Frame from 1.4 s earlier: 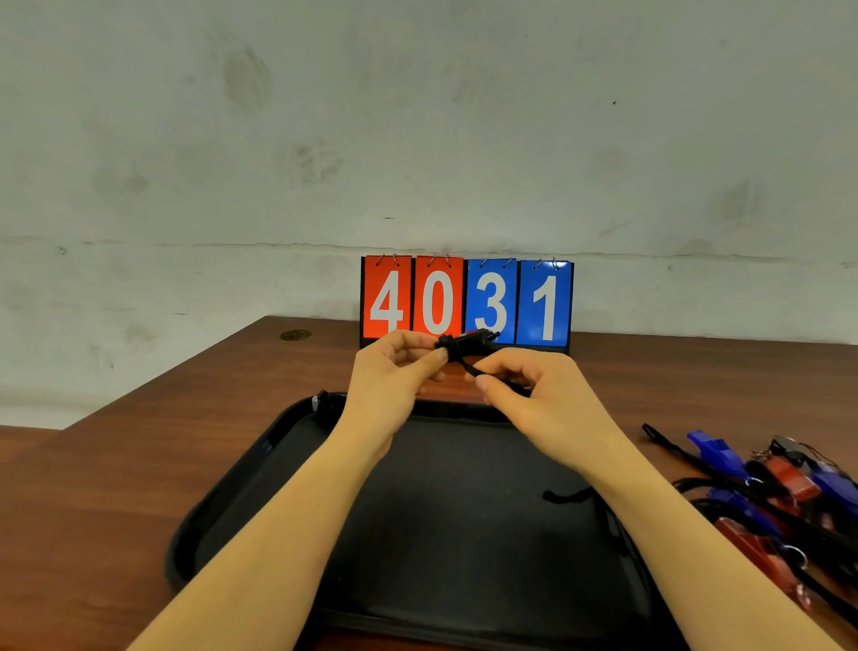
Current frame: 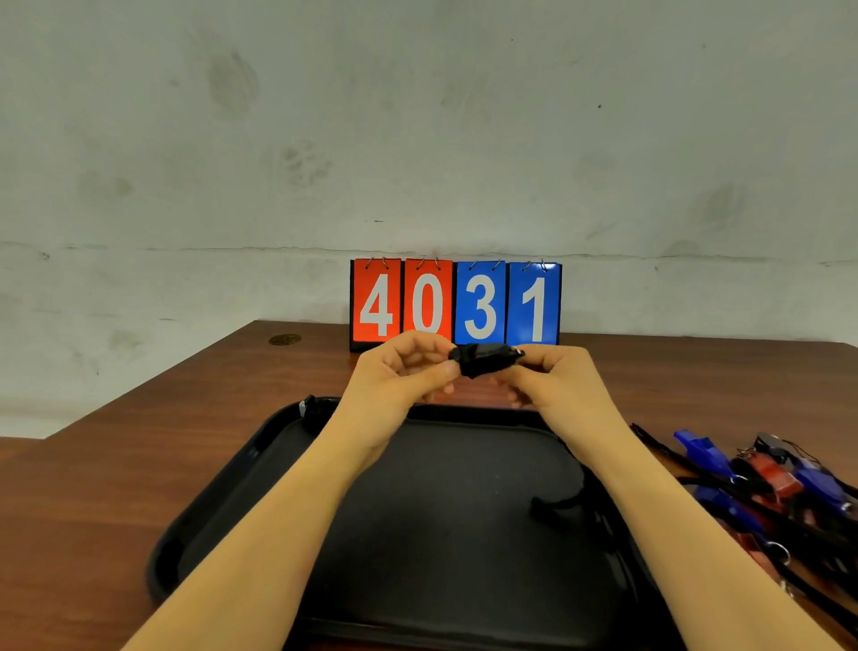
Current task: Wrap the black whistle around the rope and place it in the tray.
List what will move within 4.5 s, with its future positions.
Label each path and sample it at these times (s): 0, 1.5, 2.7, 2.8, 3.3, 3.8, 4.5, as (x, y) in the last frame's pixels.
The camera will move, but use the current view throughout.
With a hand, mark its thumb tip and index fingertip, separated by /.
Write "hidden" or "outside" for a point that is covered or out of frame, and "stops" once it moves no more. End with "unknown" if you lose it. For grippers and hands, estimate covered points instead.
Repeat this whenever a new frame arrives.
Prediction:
black whistle with black lanyard: (484, 358) (482, 393) (439, 356) (441, 361) (470, 373) (480, 393) (465, 350)
left hand: (453, 369)/(458, 351) (457, 385)/(467, 373) (416, 351)/(411, 344) (419, 356)/(416, 347) (445, 370)/(451, 358) (457, 384)/(467, 373) (442, 356)/(443, 342)
right hand: (495, 363)/(482, 363) (507, 347)/(492, 348) (460, 387)/(441, 390) (464, 381)/(448, 381) (489, 353)/(479, 351) (494, 363)/(482, 360) (490, 362)/(484, 348)

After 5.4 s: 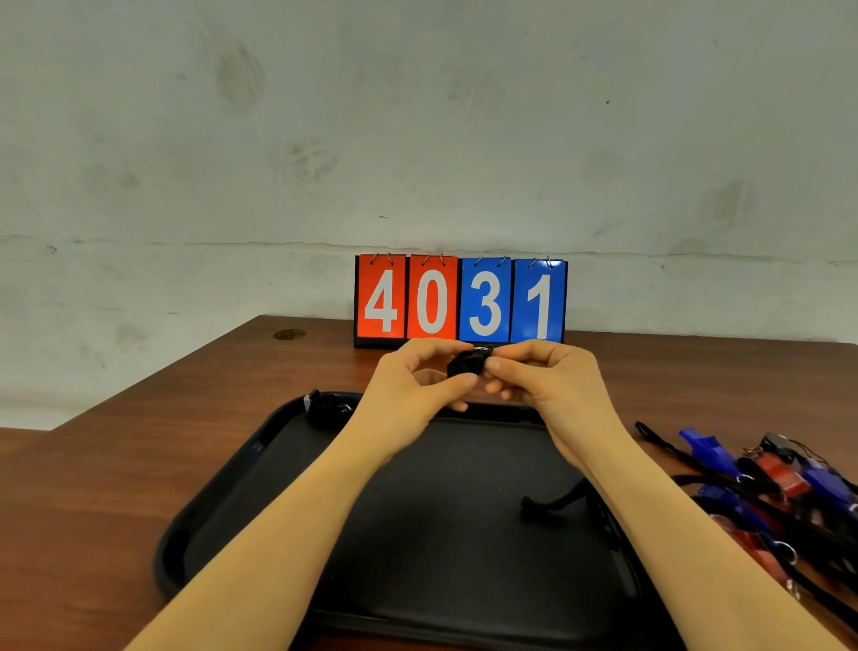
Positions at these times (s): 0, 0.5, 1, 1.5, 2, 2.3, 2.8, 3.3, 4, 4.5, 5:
black whistle with black lanyard: (469, 364) (460, 376) (456, 376) (456, 384) (455, 384) (452, 383) (453, 386) (453, 391) (457, 394) (458, 394) (466, 403)
left hand: (474, 375)/(471, 340) (477, 388)/(468, 362) (473, 386)/(468, 355) (477, 393)/(475, 362) (472, 393)/(467, 361) (464, 369)/(469, 361) (469, 375)/(473, 377) (472, 378)/(475, 379) (479, 382)/(484, 385) (477, 382)/(481, 381) (476, 381)/(486, 387)
right hand: (489, 363)/(485, 355) (485, 369)/(485, 362) (483, 372)/(477, 357) (488, 370)/(476, 358) (480, 379)/(470, 369) (468, 380)/(463, 372) (465, 392)/(470, 380) (473, 390)/(471, 385) (468, 395)/(474, 392) (476, 386)/(474, 382) (476, 400)/(482, 394)

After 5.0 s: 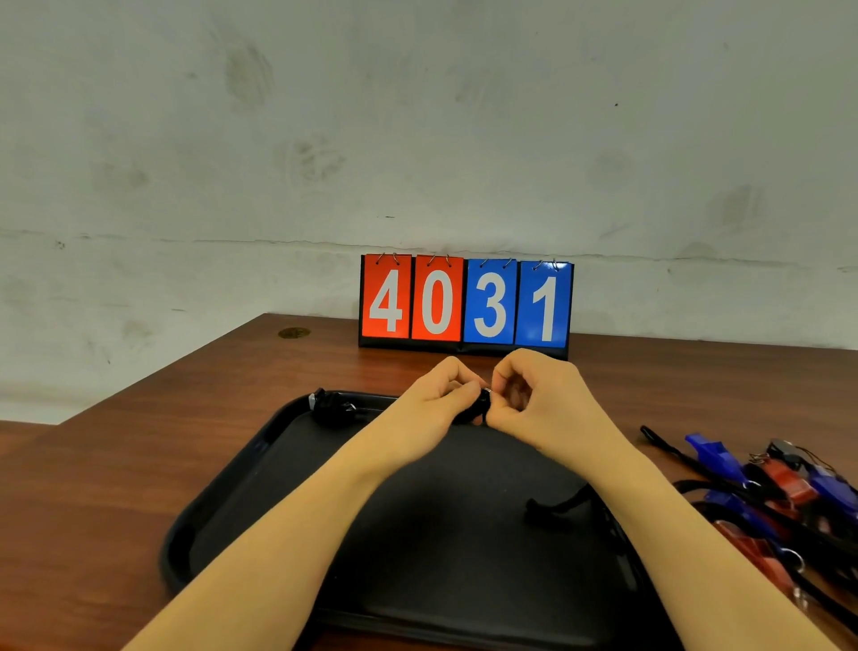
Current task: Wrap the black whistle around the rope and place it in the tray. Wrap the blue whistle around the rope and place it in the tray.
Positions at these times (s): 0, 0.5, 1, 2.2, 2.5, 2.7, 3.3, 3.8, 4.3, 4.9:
black whistle with black lanyard: (472, 404) (462, 390) (457, 385) (354, 415) (300, 444) (294, 455) (299, 451) stops
left hand: (482, 382)/(492, 388) (474, 373)/(472, 367) (474, 371)/(472, 355) (375, 430)/(388, 390) (311, 445)/(324, 411) (303, 466)/(310, 433) (304, 460)/(312, 410) (359, 442)/(369, 428) (565, 487)/(562, 455) (504, 379)/(508, 377)
right hand: (482, 402)/(488, 396) (476, 390)/(479, 377) (477, 387)/(477, 377) (391, 413)/(388, 411) (336, 451)/(328, 452) (331, 463)/(320, 463) (327, 468)/(335, 443) (420, 434)/(416, 443) (606, 475)/(587, 462) (581, 446)/(586, 460)

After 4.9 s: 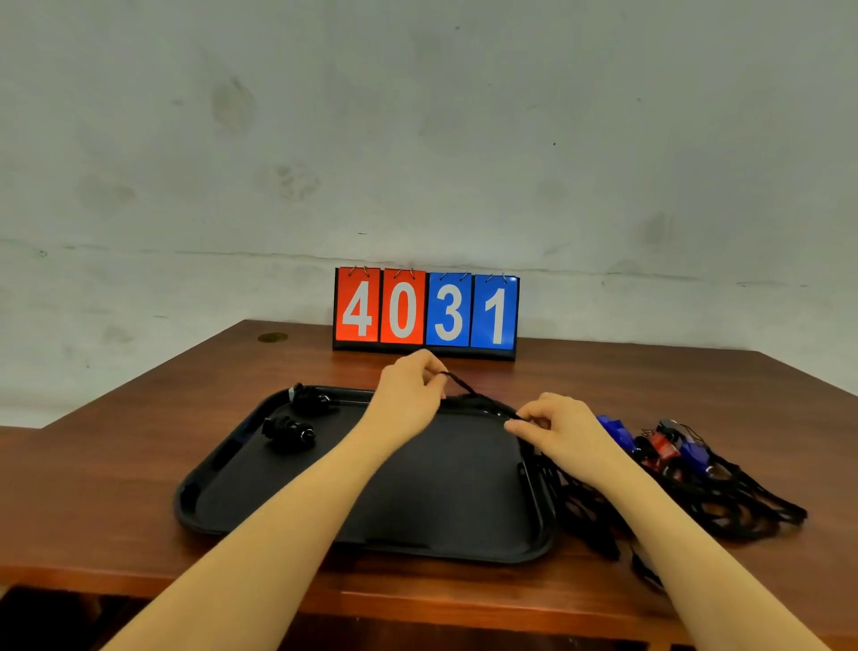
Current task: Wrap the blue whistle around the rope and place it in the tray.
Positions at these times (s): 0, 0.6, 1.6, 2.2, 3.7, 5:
blue whistle with black lanyard: hidden hidden hidden (473, 432) hidden (423, 354)
left hand: (446, 369)/(450, 369) (435, 378)/(439, 384) (456, 325)/(462, 324) (481, 381)/(485, 353) (429, 339)/(428, 338) (407, 353)/(412, 334)
right hand: (505, 421)/(509, 432) (485, 344)/(465, 346) (474, 398)/(478, 406) (493, 306)/(473, 315) (454, 334)/(446, 338) (494, 335)/(486, 338)

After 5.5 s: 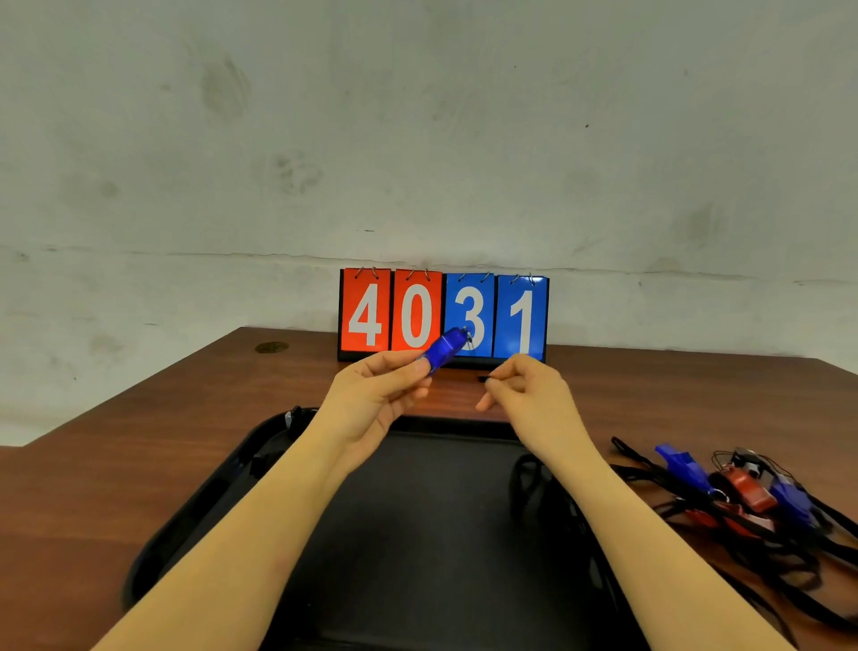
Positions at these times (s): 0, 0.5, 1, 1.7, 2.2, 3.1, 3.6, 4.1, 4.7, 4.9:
blue whistle with black lanyard: (446, 348) (439, 391) (473, 418) (467, 368) (451, 376) (480, 413) (452, 370) (442, 376) (467, 402) (475, 405)
left hand: (425, 366)/(425, 347) (437, 390)/(440, 379) (452, 411)/(455, 395) (439, 377)/(441, 363) (427, 375)/(425, 364) (454, 402)/(461, 388) (425, 376)/(426, 364) (419, 372)/(416, 361) (447, 395)/(450, 382) (449, 398)/(455, 387)
right hand: (488, 375)/(485, 380) (432, 424)/(427, 414) (465, 384)/(457, 377) (453, 392)/(447, 388) (452, 399)/(442, 402) (491, 368)/(485, 363) (443, 409)/(436, 423) (464, 383)/(453, 382) (476, 376)/(467, 367) (477, 377)/(469, 372)

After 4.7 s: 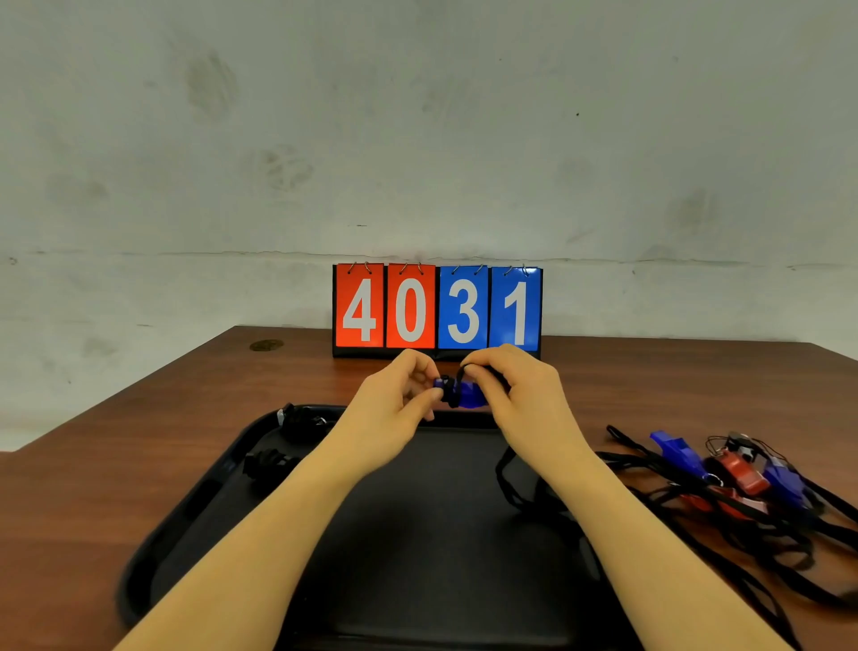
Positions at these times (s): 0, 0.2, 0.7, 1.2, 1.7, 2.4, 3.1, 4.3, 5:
blue whistle with black lanyard: (461, 393) (469, 396) (455, 362) (435, 364) (443, 384) (462, 372) (424, 360) (451, 358) (452, 366)
left hand: (441, 387)/(444, 374) (443, 390)/(449, 379) (427, 366)/(431, 354) (411, 360)/(409, 333) (422, 374)/(434, 349) (430, 366)/(445, 338) (401, 353)/(401, 328) (422, 358)/(431, 328) (448, 369)/(436, 367)
right hand: (470, 367)/(460, 359) (471, 369)/(463, 363) (452, 391)/(441, 394) (448, 392)/(435, 381) (458, 380)/(446, 369) (476, 371)/(462, 363) (444, 393)/(429, 387) (469, 369)/(461, 362) (465, 367)/(458, 355)

